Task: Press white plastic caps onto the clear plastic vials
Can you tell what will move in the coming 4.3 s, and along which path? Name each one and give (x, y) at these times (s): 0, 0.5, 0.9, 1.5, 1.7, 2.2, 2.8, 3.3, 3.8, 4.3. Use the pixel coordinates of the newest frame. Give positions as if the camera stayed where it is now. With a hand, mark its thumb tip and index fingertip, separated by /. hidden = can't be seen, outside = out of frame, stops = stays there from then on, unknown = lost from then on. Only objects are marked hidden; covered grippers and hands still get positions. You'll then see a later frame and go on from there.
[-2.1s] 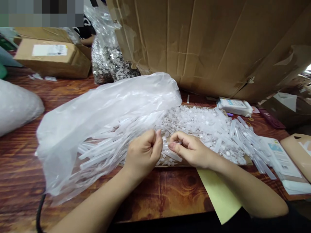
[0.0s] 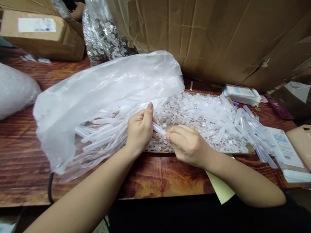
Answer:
clear plastic vial: (158, 129) (161, 125) (159, 130) (161, 116) (162, 115) (170, 122) (168, 120) (175, 134) hidden hidden
left hand: (153, 102)/(155, 122) (147, 102)/(152, 121) (149, 105)/(153, 123) (166, 113)/(156, 114) (168, 116)/(156, 115) (172, 122)/(162, 121) (171, 119)/(160, 122) (168, 139)/(169, 141) (146, 127)/(150, 123) (148, 128)/(154, 127)
right hand: (170, 138)/(168, 147) (170, 129)/(172, 129) (168, 137)/(170, 145) (187, 132)/(184, 136) (183, 123)/(181, 121) (180, 114)/(181, 127) (175, 119)/(178, 125) (180, 125)/(183, 137) (213, 99)/(213, 100) (175, 138)/(178, 139)

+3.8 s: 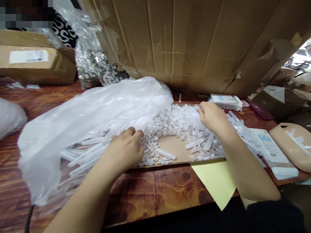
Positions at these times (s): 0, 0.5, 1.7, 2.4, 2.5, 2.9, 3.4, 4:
clear plastic vial: (166, 154) (166, 154) (173, 152) (174, 143) (175, 144) (174, 148) (160, 135) (169, 139)
left hand: (138, 142)/(142, 137) (140, 143)/(147, 142) (168, 154)/(173, 154) (171, 144)/(172, 146) (171, 145)/(172, 148) (171, 149)/(169, 152) (157, 135)/(152, 136) (165, 140)/(163, 139)
right hand: (199, 109)/(199, 110) (167, 150)/(170, 151) (176, 131)/(170, 133) (185, 140)/(186, 140) (185, 142)/(186, 141) (181, 150)/(185, 151) (176, 141)/(172, 145) (182, 141)/(178, 141)

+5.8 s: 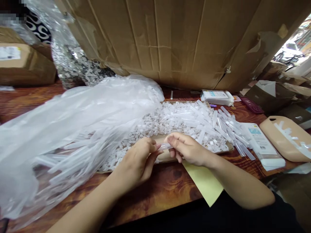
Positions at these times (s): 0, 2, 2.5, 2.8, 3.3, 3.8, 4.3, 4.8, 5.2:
clear plastic vial: (164, 147) (222, 126) hidden hidden hidden hidden hidden hidden hidden
clear plastic vial: hidden hidden hidden hidden (120, 127) (141, 135) (142, 131) (144, 132) (143, 142)
clear plastic vial: hidden hidden hidden hidden hidden hidden hidden (122, 137) (126, 143)
right hand: (163, 140)/(169, 150) (225, 124)/(224, 126) (210, 119)/(209, 113) (212, 119)/(211, 115) (164, 135)/(161, 137) (153, 153)/(152, 157) (160, 147)/(157, 152) (162, 142)/(159, 147) (159, 145)/(155, 150)

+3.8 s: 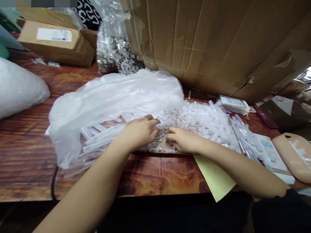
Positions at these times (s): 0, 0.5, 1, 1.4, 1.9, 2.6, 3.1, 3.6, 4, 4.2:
clear plastic vial: (162, 125) (165, 121) (170, 121) (170, 129) (182, 129) (180, 132) (181, 134) (170, 121) (176, 129) (177, 128)
clear plastic vial: hidden hidden (153, 122) (157, 127) (168, 131) (168, 133) (168, 137) (160, 124) (166, 129) (166, 129)
left hand: (159, 127)/(158, 124) (164, 127)/(164, 119) (171, 126)/(168, 120) (173, 131)/(173, 128) (181, 133)/(179, 133) (180, 135)/(180, 134) (176, 138)/(178, 135) (172, 123)/(170, 123) (177, 130)/(175, 129) (177, 130)/(175, 129)
right hand: (170, 142)/(168, 146) (176, 139)/(173, 142) (180, 134)/(177, 138) (182, 135)/(179, 139) (194, 123)/(193, 124) (192, 131)/(192, 134) (189, 133)/(188, 136) (196, 131)/(188, 133) (186, 136)/(184, 135) (188, 129)/(187, 128)

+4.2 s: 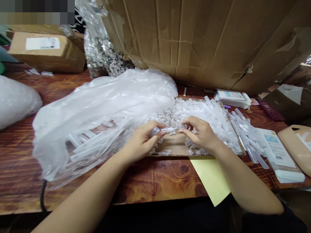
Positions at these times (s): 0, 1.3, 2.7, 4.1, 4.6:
clear plastic vial: (167, 130) (170, 137) (199, 119) hidden hidden
clear plastic vial: (155, 131) (158, 137) (139, 113) (159, 128) (163, 129)
left hand: (166, 132)/(166, 131) (166, 140)/(163, 141) (148, 113)/(148, 112) (157, 125)/(150, 131) (157, 127)/(154, 133)
right hand: (179, 130)/(178, 129) (174, 137)/(176, 141) (193, 118)/(194, 119) (172, 125)/(173, 128) (174, 127)/(171, 131)

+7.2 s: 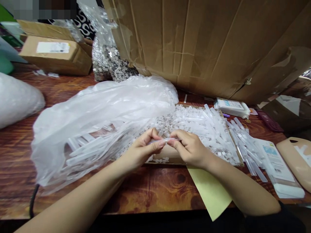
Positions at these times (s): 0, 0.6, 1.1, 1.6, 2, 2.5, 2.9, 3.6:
clear plastic vial: (162, 141) (195, 114) hidden hidden hidden hidden hidden hidden
clear plastic vial: hidden (152, 146) (152, 141) (159, 138) (164, 141) (163, 142) (158, 132) (166, 135)
left hand: (166, 142)/(156, 144) (149, 148)/(153, 146) (148, 146)/(152, 143) (162, 140)/(156, 136) (167, 144)/(169, 145) (167, 144)/(174, 141) (160, 133)/(165, 133) (161, 136)/(156, 139)
right hand: (169, 140)/(171, 145) (189, 113)/(190, 112) (175, 140)/(171, 144) (179, 137)/(180, 138) (175, 139)/(176, 141) (171, 138)/(172, 139) (181, 139)/(175, 143) (175, 135)/(173, 133)

